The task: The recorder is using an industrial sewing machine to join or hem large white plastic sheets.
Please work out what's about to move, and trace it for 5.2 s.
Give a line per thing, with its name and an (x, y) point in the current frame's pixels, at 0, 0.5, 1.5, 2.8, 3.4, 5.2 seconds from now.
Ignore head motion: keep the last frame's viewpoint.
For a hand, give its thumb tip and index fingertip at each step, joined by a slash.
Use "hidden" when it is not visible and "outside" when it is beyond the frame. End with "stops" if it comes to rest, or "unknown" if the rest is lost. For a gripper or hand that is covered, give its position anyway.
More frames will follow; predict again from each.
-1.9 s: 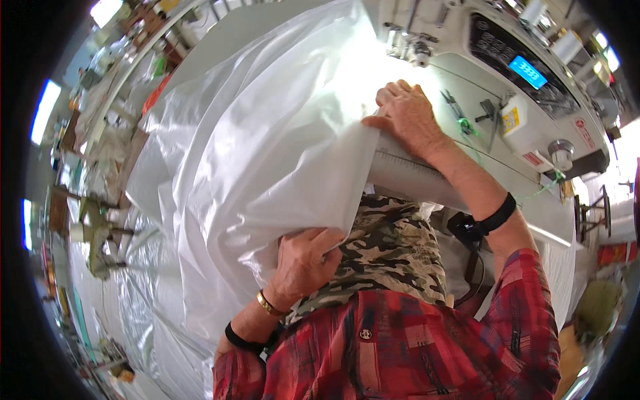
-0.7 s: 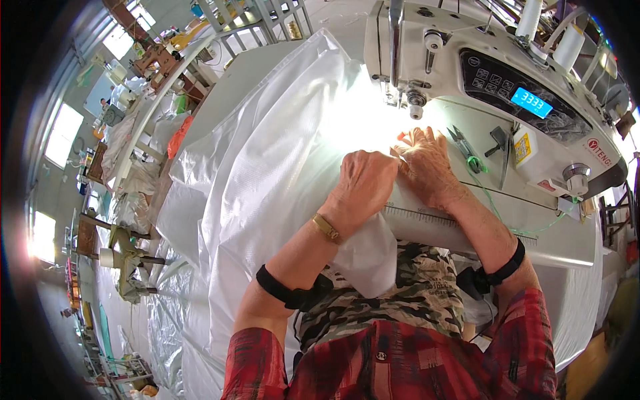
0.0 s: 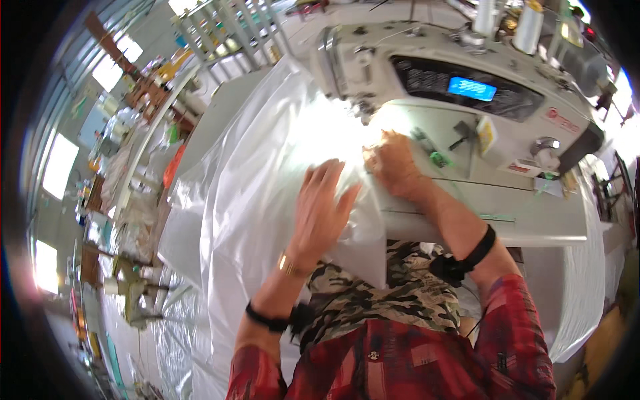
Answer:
large white plastic sheet: (270, 190) (283, 194) (271, 220) (268, 242) (254, 241) (259, 250)
left hand: (354, 190)/(342, 169) (301, 294)/(287, 286) (204, 328)/(196, 313) (304, 284)/(301, 267) (288, 258)/(285, 263) (308, 273)/(319, 272)
right hand: (368, 160)/(371, 155) (375, 172)/(375, 147) (292, 274)/(288, 272) (344, 294)/(341, 291) (392, 271)/(396, 262) (336, 300)/(322, 280)

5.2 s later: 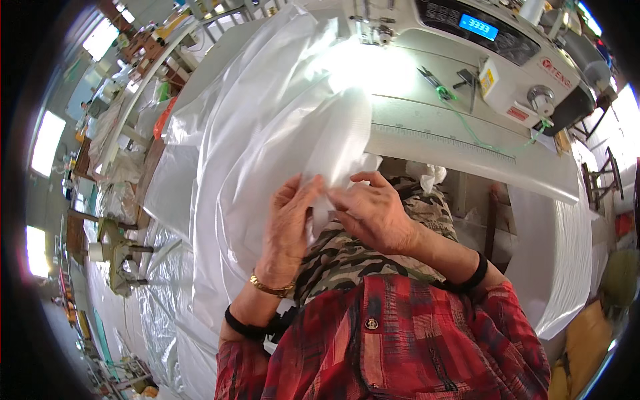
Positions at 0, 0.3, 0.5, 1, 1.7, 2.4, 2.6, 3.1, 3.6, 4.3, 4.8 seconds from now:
large white plastic sheet: (270, 150) (281, 115) (307, 101) (274, 129) (261, 167) (252, 187) (252, 188) (259, 189) (261, 193) (259, 196) (257, 197)
left hand: (322, 175)/(332, 179) (286, 156)/(280, 148) (313, 89)/(306, 81) (323, 218)/(333, 206) (310, 233)/(309, 215) (322, 238)/(313, 220) (325, 244)/(322, 229) (327, 220)/(354, 207) (338, 215)/(345, 203) (332, 207)/(337, 200) (337, 207)/(349, 207)
right hand: (346, 215)/(336, 184) (309, 177)/(324, 142) (232, 146)/(224, 138) (308, 202)/(300, 189) (349, 207)/(340, 200) (348, 204)/(337, 198) (349, 205)/(337, 200) (360, 211)/(343, 201) (367, 210)/(350, 204) (369, 212)/(354, 206) (366, 208)/(348, 199)

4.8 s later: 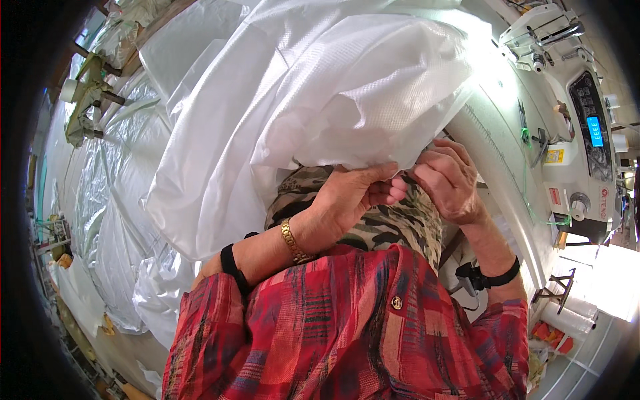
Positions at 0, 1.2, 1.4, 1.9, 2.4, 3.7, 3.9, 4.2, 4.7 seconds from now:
large white plastic sheet: (300, 95) (308, 94) (314, 92) (317, 94) (315, 95) (366, 47) (364, 43) (361, 39) (383, 38)
left hand: (387, 162)/(395, 169) (384, 160)/(376, 187) (385, 162)/(377, 187) (387, 168)/(387, 179) (373, 196)/(377, 196) (377, 192)/(387, 179) (379, 177)/(390, 171) (376, 156)/(383, 163) (384, 161)/(384, 167)
right hand: (417, 183)/(413, 166) (410, 183)/(405, 178) (408, 183)/(404, 180) (406, 183)/(405, 177) (402, 182)/(401, 168) (422, 146)/(426, 143) (419, 145)/(430, 139) (430, 123)/(444, 118) (451, 95)/(465, 81)

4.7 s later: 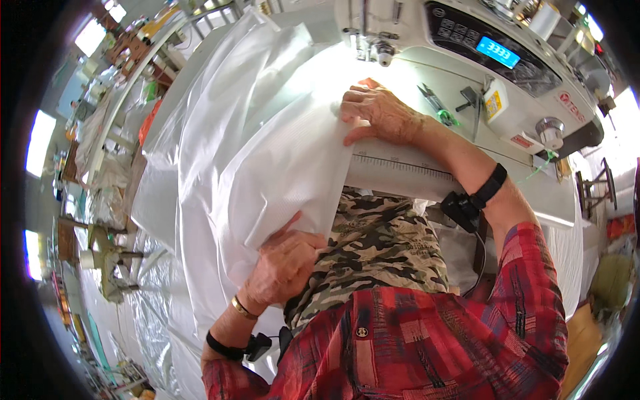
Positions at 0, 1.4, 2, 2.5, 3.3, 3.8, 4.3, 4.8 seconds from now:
large white plastic sheet: (255, 160) (265, 115) (254, 116) (255, 117) (258, 117) (247, 119) (243, 123) (242, 125)
left hand: (314, 252)/(314, 257) (348, 141)/(353, 142) (352, 116)/(352, 115) (344, 154)/(344, 151) (337, 140)/(340, 133) (342, 122)/(338, 123) (350, 107)/(341, 117) (351, 107)/(341, 115)
right hand: (349, 145)/(353, 120) (356, 110)/(363, 103) (363, 123)/(363, 115) (359, 116)/(358, 108) (355, 125)/(354, 108) (357, 126)/(355, 112) (365, 102)/(369, 100) (374, 70)/(379, 76)

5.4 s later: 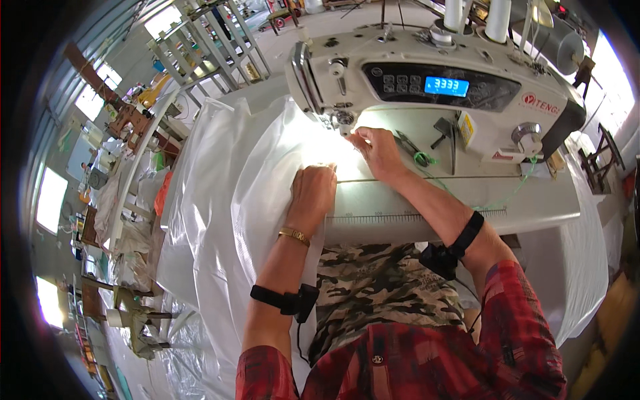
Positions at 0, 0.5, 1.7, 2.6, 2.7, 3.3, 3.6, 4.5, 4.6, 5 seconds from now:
large white plastic sheet: (240, 205) (230, 218) (227, 228) (268, 257) (239, 304) (218, 296) (235, 376) outside stops
thread snips with green string: (413, 150) (405, 142) (338, 171) (390, 170) stops
left hand: (334, 173)/(332, 171) (324, 156)/(325, 157) (307, 174)/(305, 171) (233, 346)/(216, 351) (248, 360)/(240, 365) (274, 312)/(269, 311) outside outside outside (236, 305)/(225, 303)
right hand: (347, 138)/(356, 143) (403, 150)/(409, 140) (344, 172)/(353, 171) (265, 167)/(273, 131) (259, 169)/(264, 132) (289, 342)/(274, 335) (245, 295)/(230, 287) (277, 210)/(267, 200) (268, 221)/(256, 211) (274, 222)/(261, 210)

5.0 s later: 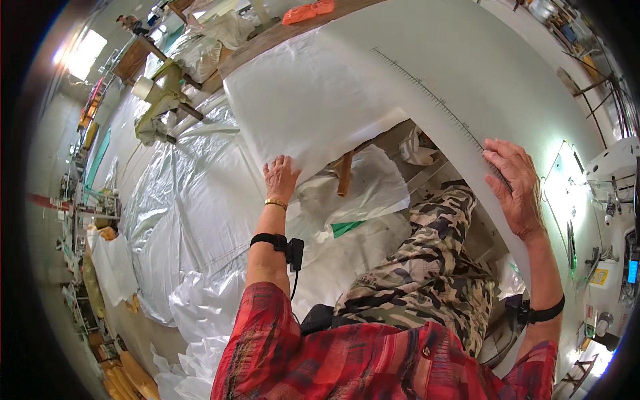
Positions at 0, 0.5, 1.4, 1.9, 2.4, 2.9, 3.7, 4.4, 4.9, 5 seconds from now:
large white plastic sheet: (305, 105) (308, 107) (308, 104) (288, 224) (244, 263) (399, 284) (499, 320) (492, 311) (498, 310) (501, 311)
left hand: (299, 171)/(288, 159) (296, 165)/(291, 159) (307, 159)/(308, 160) (340, 314)/(336, 311) (155, 324)/(173, 327) (354, 308)/(357, 290) (442, 350)/(449, 332) (452, 332)/(447, 329) (468, 329)/(467, 322) (471, 330)/(470, 323)
right hand: (488, 176)/(488, 152) (491, 179)/(492, 154) (490, 177)/(492, 153) (407, 217)/(403, 194) (448, 216)/(445, 205) (416, 306)/(421, 309) (449, 359)/(451, 360) (466, 328)/(459, 327) (454, 331)/(455, 327) (453, 331)/(456, 326)

